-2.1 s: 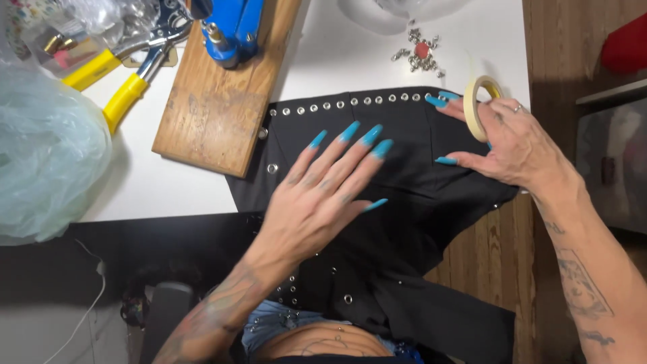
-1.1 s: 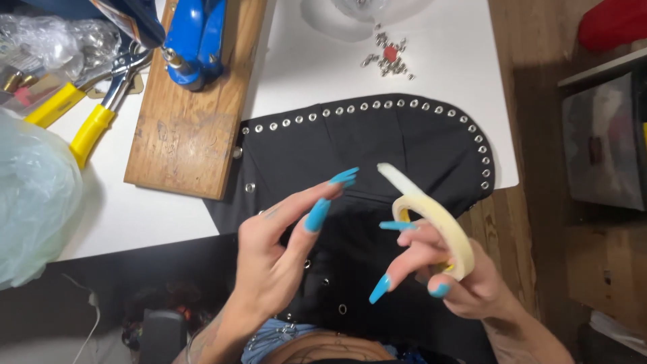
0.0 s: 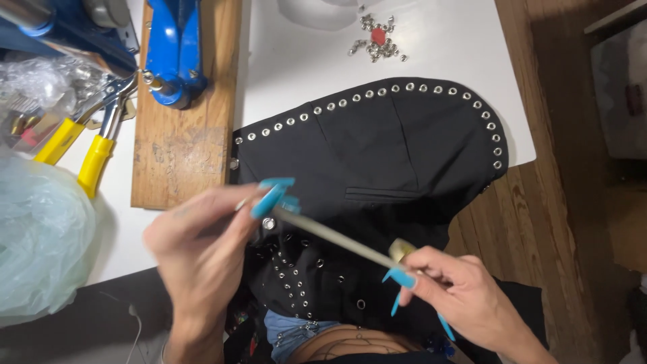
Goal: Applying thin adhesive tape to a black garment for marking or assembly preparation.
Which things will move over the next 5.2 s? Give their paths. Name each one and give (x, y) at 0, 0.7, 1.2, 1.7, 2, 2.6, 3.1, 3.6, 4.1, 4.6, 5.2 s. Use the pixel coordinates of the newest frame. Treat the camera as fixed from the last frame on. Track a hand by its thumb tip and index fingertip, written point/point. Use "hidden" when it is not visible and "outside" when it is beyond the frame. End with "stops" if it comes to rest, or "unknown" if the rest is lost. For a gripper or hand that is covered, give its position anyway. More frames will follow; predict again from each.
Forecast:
roll of thin masking tape: (406, 257) (381, 259) (367, 257) (367, 256) (367, 257) (366, 251) (349, 261) (368, 259) (362, 256) (362, 255) (363, 250)
strip of masking tape: (334, 237) (348, 163) (337, 159) (337, 164) (334, 161) (333, 164) (320, 166) (328, 162) stops
left hand: (264, 197)/(265, 190) (321, 87)/(323, 79) (309, 86)/(313, 78) (293, 135)/(316, 100) (281, 149)/(307, 111) (275, 144)/(284, 99) (258, 162)/(271, 100) (260, 155)/(270, 100) (263, 151)/(275, 97) (260, 152)/(277, 97) (269, 148)/(282, 96)
right hand: (403, 279)/(394, 280) (383, 230)/(372, 243) (374, 231)/(363, 244) (375, 231)/(363, 244) (377, 233)/(364, 246) (384, 234)/(372, 241) (364, 236)/(351, 249) (378, 232)/(366, 244) (369, 232)/(357, 244) (367, 230)/(358, 241) (366, 227)/(360, 237)

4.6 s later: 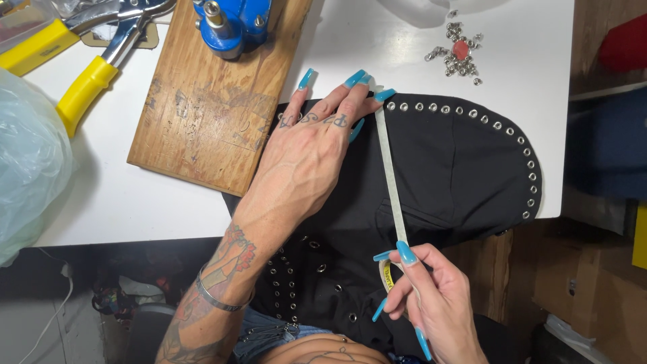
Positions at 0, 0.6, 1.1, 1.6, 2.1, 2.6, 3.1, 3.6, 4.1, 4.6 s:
roll of thin masking tape: (391, 277) (390, 271) (390, 269) (400, 275) (420, 297) (417, 269) (397, 324) (441, 326) (475, 294) (441, 290)
left hand: (321, 142)/(367, 87) (329, 139)/(372, 88) (381, 149)/(381, 94) (411, 215)/(382, 99) (409, 217)/(386, 97) (407, 221)/(379, 96) (395, 224)/(378, 106) (412, 239)/(392, 113) (404, 224)/(418, 152) (412, 197)/(416, 155)
right hand: (404, 253)/(386, 260) (402, 249)/(386, 255) (400, 249)/(387, 253) (406, 251)/(389, 254) (415, 257)/(397, 248) (406, 251)/(400, 253) (363, 322)/(362, 319) (462, 319)/(447, 298) (525, 280)/(495, 274) (467, 293)/(436, 269)

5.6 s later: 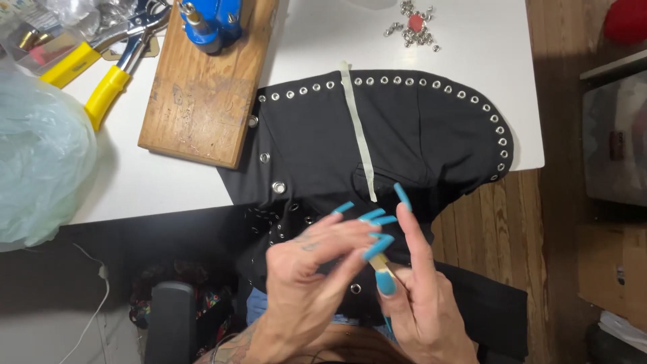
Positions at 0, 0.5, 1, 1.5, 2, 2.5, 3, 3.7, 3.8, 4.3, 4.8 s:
roll of thin masking tape: (384, 271) (362, 275) (365, 258) (365, 269) (367, 260) (368, 258) (367, 253) (367, 253) (368, 254) (365, 252) (364, 246)
strip of masking tape: hidden (348, 164) (351, 147) (354, 150) (353, 144) (354, 142) (351, 143) (352, 143) (352, 144) (349, 143) (348, 140)
left hand: (367, 244)/(374, 240) (331, 75)/(330, 62) (343, 61)/(340, 55) (343, 52)/(339, 47) (339, 59)/(340, 47) (337, 59)/(339, 53) (333, 62)/(336, 50) (335, 62)/(338, 47) (335, 62)/(337, 47) (334, 64)/(337, 49) (322, 55)/(325, 15)
right hand: (383, 280)/(405, 208) (370, 254)/(347, 273) (374, 233)/(344, 247) (376, 235)/(346, 249) (376, 231)/(347, 245) (380, 227)/(349, 242) (377, 223)/(348, 241) (376, 225)/(347, 243) (377, 225)/(348, 243) (372, 225)/(344, 240) (369, 221)/(344, 233)

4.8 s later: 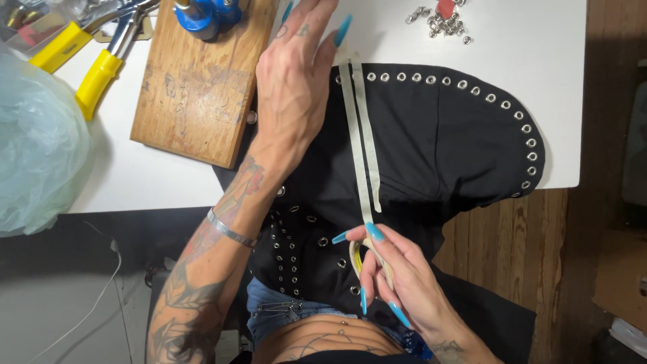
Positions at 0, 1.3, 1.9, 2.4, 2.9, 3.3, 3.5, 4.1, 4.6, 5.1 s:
roll of thin masking tape: (364, 261) (370, 274) (372, 284) (401, 293) (459, 310) (464, 347) (458, 336) (463, 349) (406, 292) (410, 302)
strip of masking tape: (357, 144) (357, 139) (359, 138) (355, 154) (399, 180) stops
left hand: (334, 47)/(339, 0) (325, 222)/(376, 204) (343, 223)/(379, 202) (333, 240)/(372, 218) (402, 207)/(395, 107) (452, 274)/(460, 173) (487, 353)/(490, 273) (492, 299)/(500, 294) (464, 114)/(460, 109) (389, 129)/(390, 114)
right hand: (372, 236)/(344, 243) (375, 231)/(378, 213) (368, 234)/(370, 245) (404, 312)/(384, 294) (510, 314)/(469, 311) outside/(472, 267) (449, 355)/(444, 275) (436, 333)/(440, 256) (425, 274)/(388, 272) (416, 292)/(387, 293)

